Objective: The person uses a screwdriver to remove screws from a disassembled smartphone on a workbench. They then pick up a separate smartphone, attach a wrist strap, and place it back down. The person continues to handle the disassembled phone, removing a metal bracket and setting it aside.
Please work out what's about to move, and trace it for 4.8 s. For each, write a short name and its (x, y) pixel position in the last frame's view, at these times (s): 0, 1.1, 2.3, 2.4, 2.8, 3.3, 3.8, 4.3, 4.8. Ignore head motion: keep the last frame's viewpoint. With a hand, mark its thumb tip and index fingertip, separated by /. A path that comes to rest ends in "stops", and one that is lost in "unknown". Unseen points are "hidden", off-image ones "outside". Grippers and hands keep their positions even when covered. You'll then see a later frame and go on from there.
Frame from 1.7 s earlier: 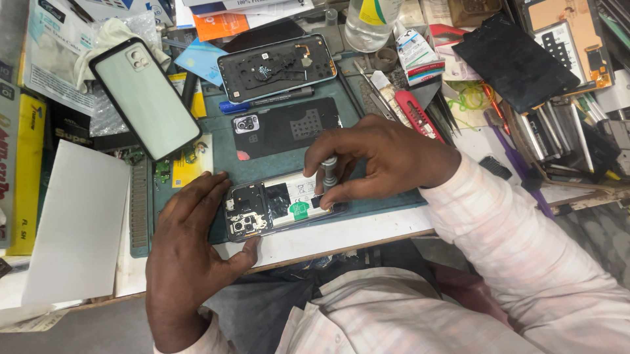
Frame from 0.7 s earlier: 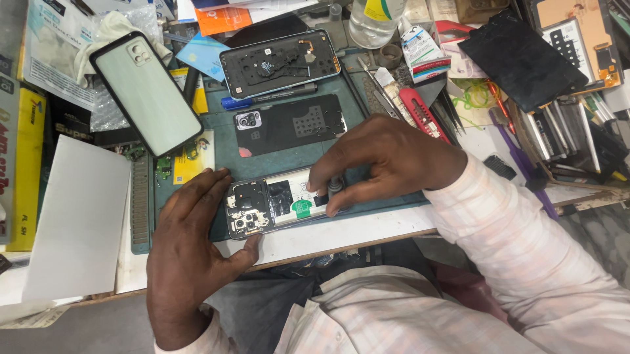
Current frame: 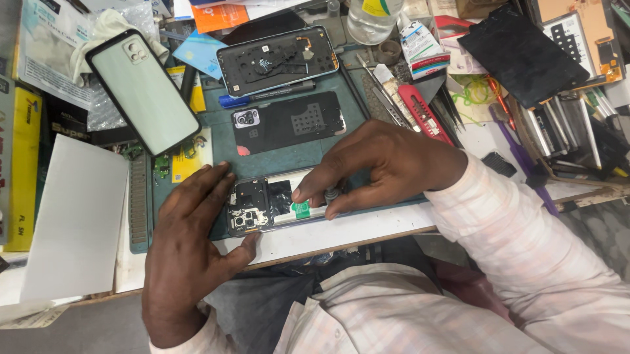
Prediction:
gray precision screwdriver: (332, 196) (334, 184) (346, 200) (344, 197) (334, 187) (336, 187) (336, 191) (333, 188) (332, 182)
right hand: (333, 218)/(306, 196) (330, 216)/(303, 188) (346, 221)/(312, 212) (356, 217)/(300, 215) (332, 212)/(283, 177) (358, 185)/(292, 169) (353, 192)/(300, 190) (341, 186)/(294, 180) (325, 220)/(282, 173)

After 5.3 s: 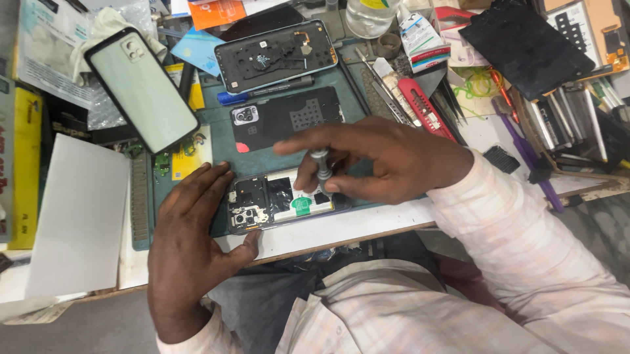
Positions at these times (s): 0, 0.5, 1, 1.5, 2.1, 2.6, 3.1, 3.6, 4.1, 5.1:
gray precision screwdriver: (322, 169) (352, 77) (346, 68) (361, 51) (382, 98) (381, 114) stops
small thin dark pry sheet: (501, 159) (501, 159) (501, 159) (501, 159) (501, 159) (501, 159) (510, 165) (503, 188) (500, 186) (411, 175)
left hand: (254, 234)/(228, 172) (256, 233)/(229, 171) (257, 233)/(227, 171) (257, 233)/(228, 172) (259, 233)/(234, 175) (265, 228)/(237, 170) (274, 230)/(238, 171) (276, 235)/(236, 176) (267, 239)/(224, 174) (260, 243)/(221, 182)
right hand: (331, 189)/(280, 146) (343, 77)/(352, 61) (330, 89)/(337, 61) (346, 66)/(354, 43) (381, 119)/(394, 86) (539, 92)/(558, 66) (511, 196)/(513, 162) (509, 214)/(515, 199) (500, 209)/(505, 192) (421, 173)/(434, 155)

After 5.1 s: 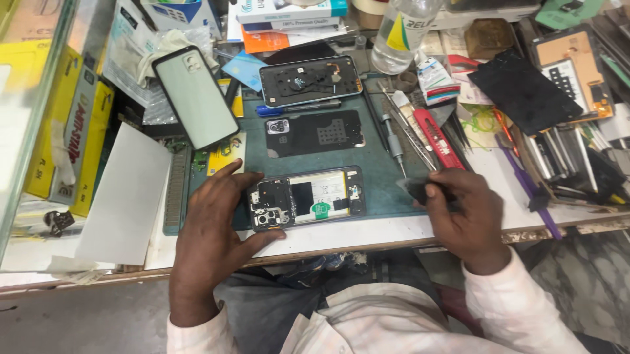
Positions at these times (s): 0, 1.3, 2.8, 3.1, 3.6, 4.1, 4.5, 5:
small thin dark pry sheet: (417, 190) (392, 180) stops
left hand: (282, 236)/(256, 177) (276, 232)/(256, 176) (281, 232)/(267, 185) (280, 235)/(265, 187) (279, 234)/(266, 188) (279, 234)/(264, 188) (282, 229)/(267, 187) outside/(338, 327)
right hand: (427, 186)/(438, 171) (401, 188)/(400, 168) (353, 288)/(352, 280) (366, 275)/(370, 250) (383, 280)/(380, 265) (369, 275)/(374, 253) (375, 288)/(366, 272) (406, 320)/(386, 293)

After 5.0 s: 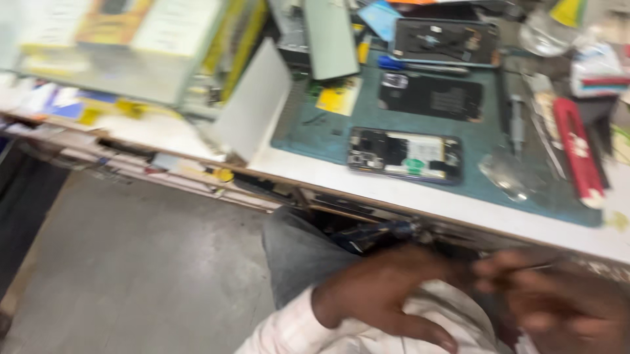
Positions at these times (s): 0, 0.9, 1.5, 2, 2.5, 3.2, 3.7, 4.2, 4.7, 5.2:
opened purple smartphone with exposed battery: (405, 155) (405, 155) (405, 155) (405, 155) (405, 155) (405, 155) (405, 155) (405, 155) (405, 155) (435, 165)
thin dark cord with metal pin: hidden (538, 294) (476, 295) (521, 278) (533, 300) (523, 292) (477, 269) (525, 252) stops
left hand: (439, 345)/(455, 290) (498, 306)/(522, 296) (461, 303)/(477, 279) (460, 300)/(477, 274) (436, 280)/(423, 274) (407, 274)/(399, 270) (472, 313)/(481, 301) (472, 253)/(468, 231) (419, 193)/(438, 123) (425, 189)/(426, 131)
right hand: (538, 320)/(528, 283) (471, 315)/(460, 302) (483, 299)/(486, 319) (574, 308)/(559, 345) (525, 303)/(522, 333) (502, 290)/(488, 286) (487, 296)/(482, 272) (544, 250)/(537, 233) (541, 229)/(536, 219) (539, 233)/(535, 221)

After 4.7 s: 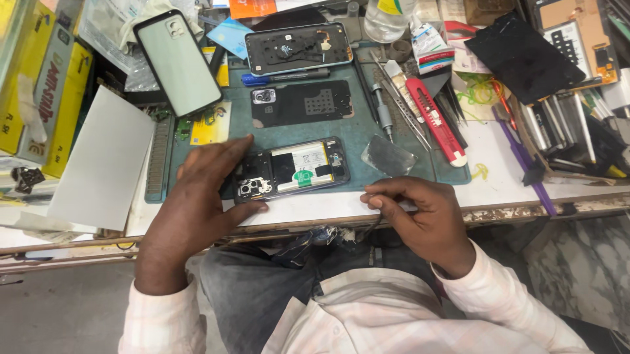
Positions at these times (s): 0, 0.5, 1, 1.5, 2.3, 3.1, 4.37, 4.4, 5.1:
opened purple smartphone with exposed battery: (291, 169) (288, 167) (292, 157) (292, 171) (263, 166) (236, 167) (288, 163) stops
thin dark cord with metal pin: (374, 226) (373, 227) (368, 228) (368, 227) (283, 215) (286, 222) (434, 245) (443, 249) (472, 234)
left hand: (262, 211)/(247, 137) (269, 204)/(242, 149) (266, 174)/(240, 91) (259, 179)/(250, 160) (252, 177)/(245, 162) (255, 177)/(245, 165) (263, 175)/(255, 161) (262, 175)/(255, 161) (271, 172)/(261, 163)
right hand: (376, 198)/(372, 190) (377, 201)/(371, 192) (376, 203)/(370, 193) (373, 204)/(368, 192) (240, 158)/(232, 152) (236, 170)/(239, 164) (509, 267)/(498, 246) (522, 266)/(511, 246) (547, 235)/(540, 221)

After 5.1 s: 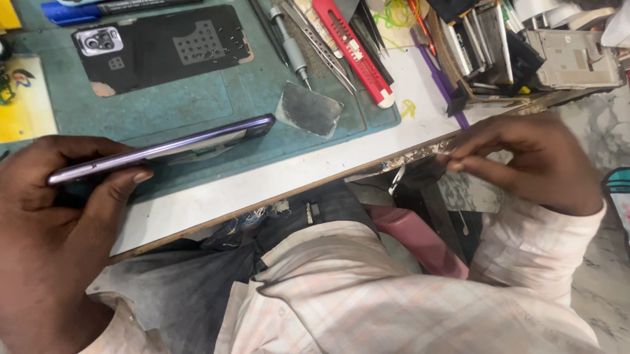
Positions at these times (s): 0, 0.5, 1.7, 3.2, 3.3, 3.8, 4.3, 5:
opened purple smartphone with exposed battery: (165, 149) (155, 150) (152, 153) (151, 152) (151, 151) (154, 157) (160, 154) (163, 156)
thin dark cord with metal pin: (399, 177) (440, 139) (437, 116) (410, 107) (417, 84) (407, 104) (403, 83) (403, 83)
left hand: (141, 166)/(119, 156) (134, 165)/(111, 151) (120, 178)/(107, 159) (116, 173)/(91, 156) (115, 173)/(89, 156) (125, 176)/(97, 160) (130, 175)/(101, 158) (128, 178)/(103, 166)
right hand: (464, 165)/(458, 153) (518, 99)/(529, 92) (552, 61)/(570, 58) (526, 37)/(511, 41) outside (444, 43)/(437, 35) (400, 138)/(403, 123) (205, 187)/(180, 143)

